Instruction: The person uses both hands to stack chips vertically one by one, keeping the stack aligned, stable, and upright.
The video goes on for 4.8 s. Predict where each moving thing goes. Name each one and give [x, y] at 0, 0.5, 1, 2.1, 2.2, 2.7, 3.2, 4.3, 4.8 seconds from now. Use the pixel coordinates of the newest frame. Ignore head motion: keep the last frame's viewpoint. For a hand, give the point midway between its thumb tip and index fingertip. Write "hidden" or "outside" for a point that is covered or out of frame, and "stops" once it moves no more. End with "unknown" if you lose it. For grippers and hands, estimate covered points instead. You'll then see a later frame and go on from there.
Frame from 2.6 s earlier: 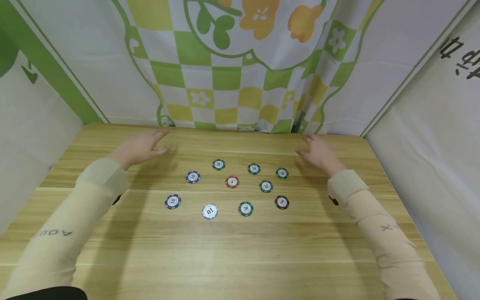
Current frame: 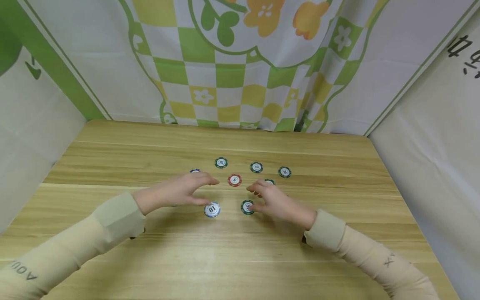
light blue poker chip: [212, 210] [212, 210] [212, 210] [213, 209] [213, 209] [212, 208] [212, 208] [222, 203] [230, 204]
left hand: [209, 193] [210, 198] [211, 204] [208, 209] [208, 209] [208, 209] [209, 208] [216, 197] [223, 196]
right hand: [241, 198] [241, 202] [240, 206] stops

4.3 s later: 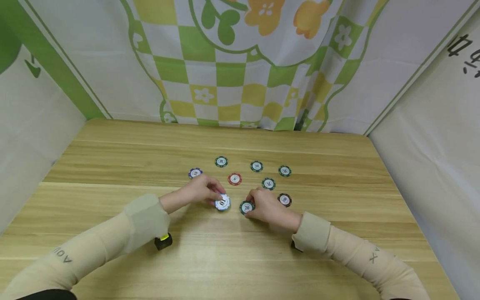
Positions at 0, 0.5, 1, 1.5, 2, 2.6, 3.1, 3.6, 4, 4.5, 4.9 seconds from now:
light blue poker chip: [222, 202] [230, 203] [237, 202] [239, 204] [242, 205] [244, 207] stops
left hand: [217, 196] [224, 195] [229, 196] [231, 199] [232, 200] [234, 201] [237, 202] [237, 203] [237, 202] [238, 203] [232, 201]

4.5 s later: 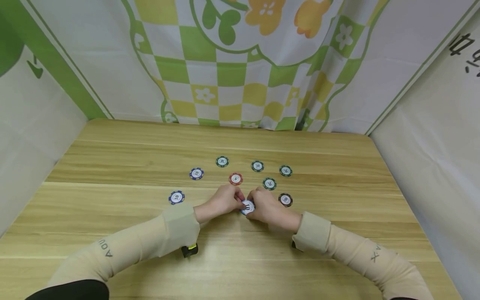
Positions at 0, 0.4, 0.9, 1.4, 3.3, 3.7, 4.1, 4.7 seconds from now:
dark blue poker chip: [176, 197] [176, 197] [176, 197] [176, 197] [178, 196] [180, 197] [182, 199] [189, 200]
left hand: [239, 202] [233, 200] [212, 184] [194, 182] [177, 195] [179, 194] [181, 194] [188, 195]

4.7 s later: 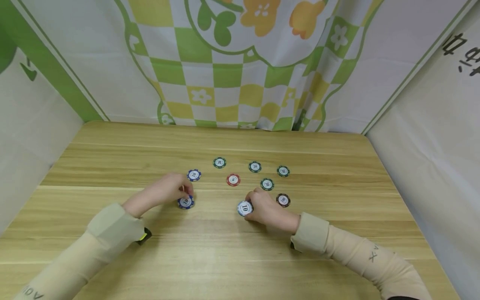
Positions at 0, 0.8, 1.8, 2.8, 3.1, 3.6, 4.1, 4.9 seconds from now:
dark blue poker chip: [186, 202] [205, 203] [226, 204] [239, 205] [241, 205] [244, 207] stops
left hand: [185, 196] [205, 197] [222, 197] [231, 198] [232, 199] [234, 200] stops

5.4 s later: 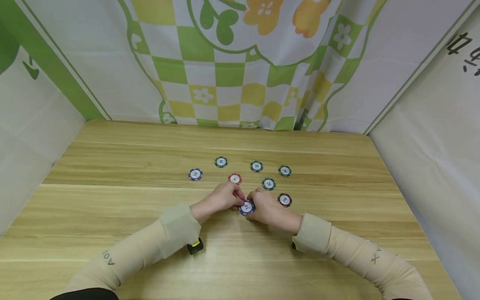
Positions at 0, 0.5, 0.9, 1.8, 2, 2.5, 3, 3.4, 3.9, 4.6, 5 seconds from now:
red poker chip: [235, 179] hidden hidden [236, 181] [236, 181] [235, 182] [232, 185] [231, 188] [231, 193] [240, 202] [243, 204]
left hand: [237, 200] [237, 180] [239, 175] [232, 181] [232, 181] [231, 180] [229, 180] [227, 181] [226, 185] [233, 194] [234, 197]

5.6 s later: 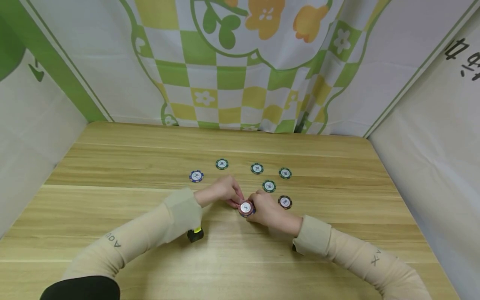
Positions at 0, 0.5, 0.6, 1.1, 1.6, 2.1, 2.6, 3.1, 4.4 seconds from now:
left hand: [237, 201] [237, 202] [237, 202] [237, 202] [237, 202] [238, 196] [227, 182] [214, 169] [193, 177]

